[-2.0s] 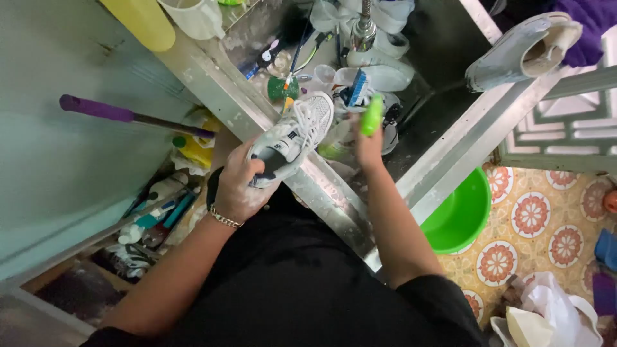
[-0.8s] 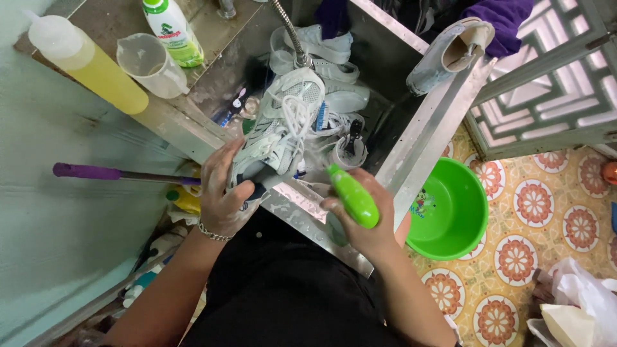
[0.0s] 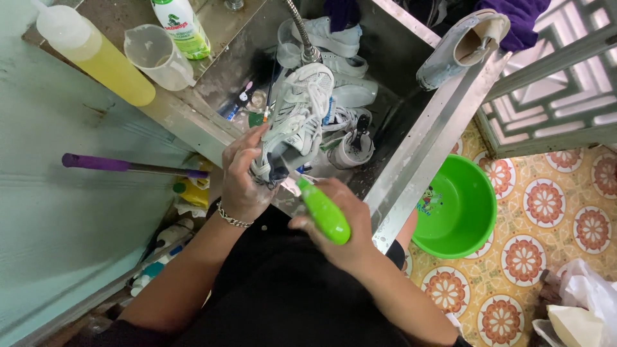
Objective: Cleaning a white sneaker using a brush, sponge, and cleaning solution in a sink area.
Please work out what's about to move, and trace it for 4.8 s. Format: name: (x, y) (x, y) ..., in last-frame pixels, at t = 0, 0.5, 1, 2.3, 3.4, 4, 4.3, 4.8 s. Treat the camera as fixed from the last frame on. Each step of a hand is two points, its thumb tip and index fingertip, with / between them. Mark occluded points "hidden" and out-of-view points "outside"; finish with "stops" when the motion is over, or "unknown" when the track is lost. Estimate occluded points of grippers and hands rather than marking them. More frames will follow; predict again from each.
white sneaker: (295, 120) (295, 121) (275, 116) (272, 155) (306, 180) (306, 173) (301, 168) (295, 168)
green-topped spray bottle: (325, 215) (322, 206) (321, 181) (309, 159) stops
left hand: (289, 161)/(261, 150) (293, 162)/(261, 146) (278, 160)/(244, 145) (268, 180)/(227, 154) (279, 210)/(259, 168) (281, 210)/(269, 168) (288, 205)/(274, 159) (294, 198)/(275, 154)
right hand: (287, 222)/(306, 201) (288, 216)/(304, 192) (293, 198)/(307, 173) (313, 173)/(327, 144) (261, 209)/(270, 205) (280, 198)/(286, 201) (284, 178)/(290, 193) (292, 169)/(289, 172)

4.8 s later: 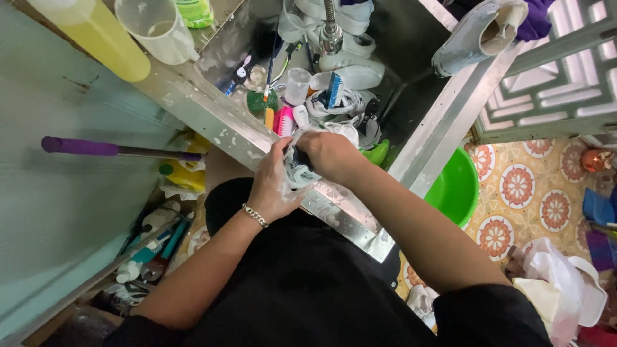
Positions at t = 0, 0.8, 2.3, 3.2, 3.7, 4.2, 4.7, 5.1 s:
white sneaker: (310, 154) (309, 155) (309, 157) (290, 173) (270, 174) (261, 173) (264, 170) (277, 165)
gray-white insole: hidden hidden hidden (427, 82) (264, 80) stops
left hand: (311, 186)/(292, 139) (314, 183)/(292, 136) (311, 186)/(296, 139) (288, 209)/(250, 170) (262, 221)/(236, 183) (227, 186)/(210, 166) (240, 188)/(224, 188) (276, 173)/(255, 181)
right hand: (306, 154)/(302, 157) (312, 154)/(312, 156) (314, 159)/(310, 158) (468, 79)/(467, 88) (337, 127)/(333, 128) (321, 147)/(305, 144) (296, 155)/(296, 155) (293, 150)/(293, 149)

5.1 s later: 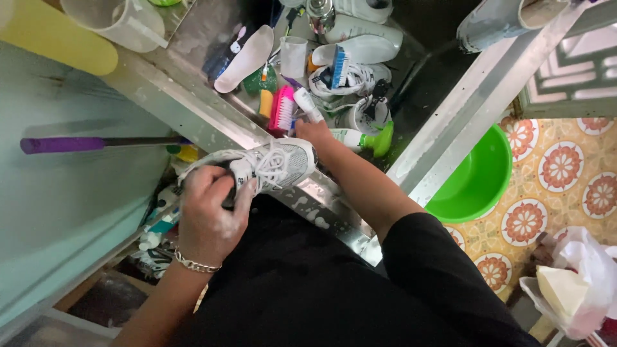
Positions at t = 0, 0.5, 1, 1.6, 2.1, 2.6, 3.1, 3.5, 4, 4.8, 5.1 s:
white sneaker: (258, 169) (264, 163) (317, 161) (328, 159) (333, 158) (339, 161) (342, 158) (339, 157) (338, 157) (342, 166) (344, 169)
white-headed scrub brush: hidden (353, 123) (377, 163) (361, 156) (346, 170) (346, 168) (397, 138) (347, 184) (374, 166) (398, 159) (401, 155)
left hand: (255, 180)/(233, 186) (249, 143)/(273, 149) (320, 158)/(316, 168) (270, 146)/(294, 117) (265, 135)/(300, 108) (299, 120)/(315, 101) (302, 125)/(317, 114) (301, 123)/(312, 111) (308, 132)/(329, 119) (301, 131)/(327, 116) (310, 137)/(335, 121)
right hand: (298, 131)/(299, 130) (346, 95)/(344, 100) (374, 179)/(379, 160) (353, 169)/(361, 152) (349, 183)/(354, 169) (347, 178)/(352, 170) (390, 151)/(397, 137) (340, 187)/(346, 181) (369, 175)/(378, 169) (389, 163)/(400, 157) (394, 164)/(406, 160)

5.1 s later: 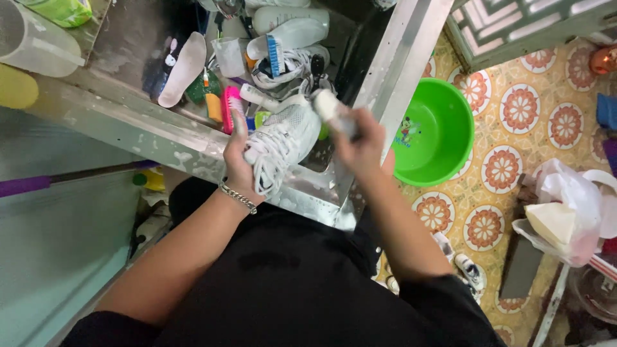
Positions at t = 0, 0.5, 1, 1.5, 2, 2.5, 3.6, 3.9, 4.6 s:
white sneaker: (283, 141) (267, 149) (266, 159) (262, 164) (266, 166) (261, 165) (269, 147) (283, 143) (285, 141)
white-headed scrub brush: (336, 116) (342, 132) (326, 154) (312, 171) (332, 148) (335, 117) (338, 119) (309, 147) (287, 175)
left hand: (235, 115)/(266, 99) (253, 144)/(287, 139) (297, 216)/(311, 162) (304, 209)/(308, 183) (324, 219)/(324, 187) (317, 206)/(322, 187) (206, 137)/(259, 127) (215, 132)/(285, 116) (218, 123)/(290, 114)
right hand: (332, 125)/(343, 119) (339, 137)/(347, 134) (320, 164)/(328, 152) (307, 178)/(316, 172) (324, 156)/(330, 142) (338, 131)/(341, 111) (333, 131)/(340, 110) (309, 159)/(305, 139) (293, 187)/(283, 167)

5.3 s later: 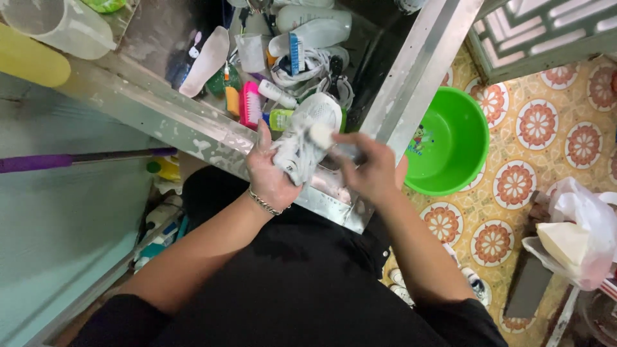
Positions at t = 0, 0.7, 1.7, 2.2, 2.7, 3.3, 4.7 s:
white sneaker: (308, 137) (310, 138) (301, 139) (294, 132) (293, 131) (292, 129) (290, 146)
white-headed scrub brush: (335, 145) (323, 159) (333, 151) (289, 186) (305, 163) (292, 185) (362, 136)
left hand: (259, 116)/(313, 114) (248, 119)/(316, 108) (220, 103)/(294, 100) (209, 89)/(277, 82) (213, 87)/(272, 76) (213, 80)/(261, 66) (312, 189)/(317, 187)
right hand: (326, 157)/(328, 141) (320, 166)/(318, 155) (331, 156)/(331, 143) (289, 195)/(289, 181) (305, 171)/(303, 163) (292, 192)/(293, 184) (359, 144)/(370, 139)

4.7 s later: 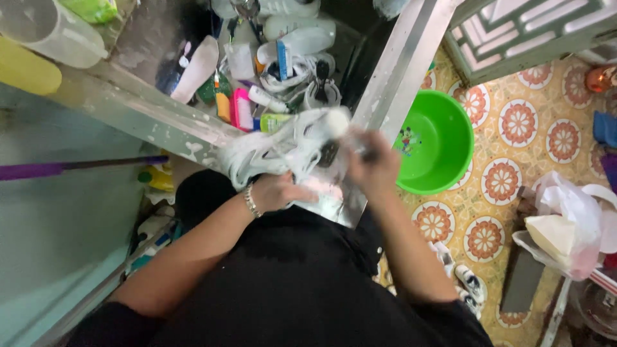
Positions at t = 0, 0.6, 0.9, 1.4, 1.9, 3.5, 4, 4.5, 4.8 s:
white sneaker: (280, 149) (286, 161) (282, 162) (292, 160) (286, 160) (282, 153) (307, 110) (290, 119) (220, 117)
white-headed scrub brush: (349, 135) (327, 141) (305, 152) (281, 189) (332, 148) (314, 142) (307, 132) (299, 122) (295, 116)
left hand: (304, 190)/(308, 189) (323, 197)/(319, 183) (334, 198)/(320, 196) (332, 210)/(341, 193) (340, 203)/(319, 204) (319, 191)/(323, 178) (225, 113)/(267, 73) (189, 128)/(207, 106) (229, 133)/(247, 125)
right hand: (346, 143)/(357, 138) (330, 150)/(329, 138) (308, 164)/(304, 149) (285, 193)/(279, 180) (332, 154)/(332, 144) (317, 147)/(321, 137) (310, 165)/(297, 127) (312, 126)/(289, 128) (284, 136)/(298, 117)

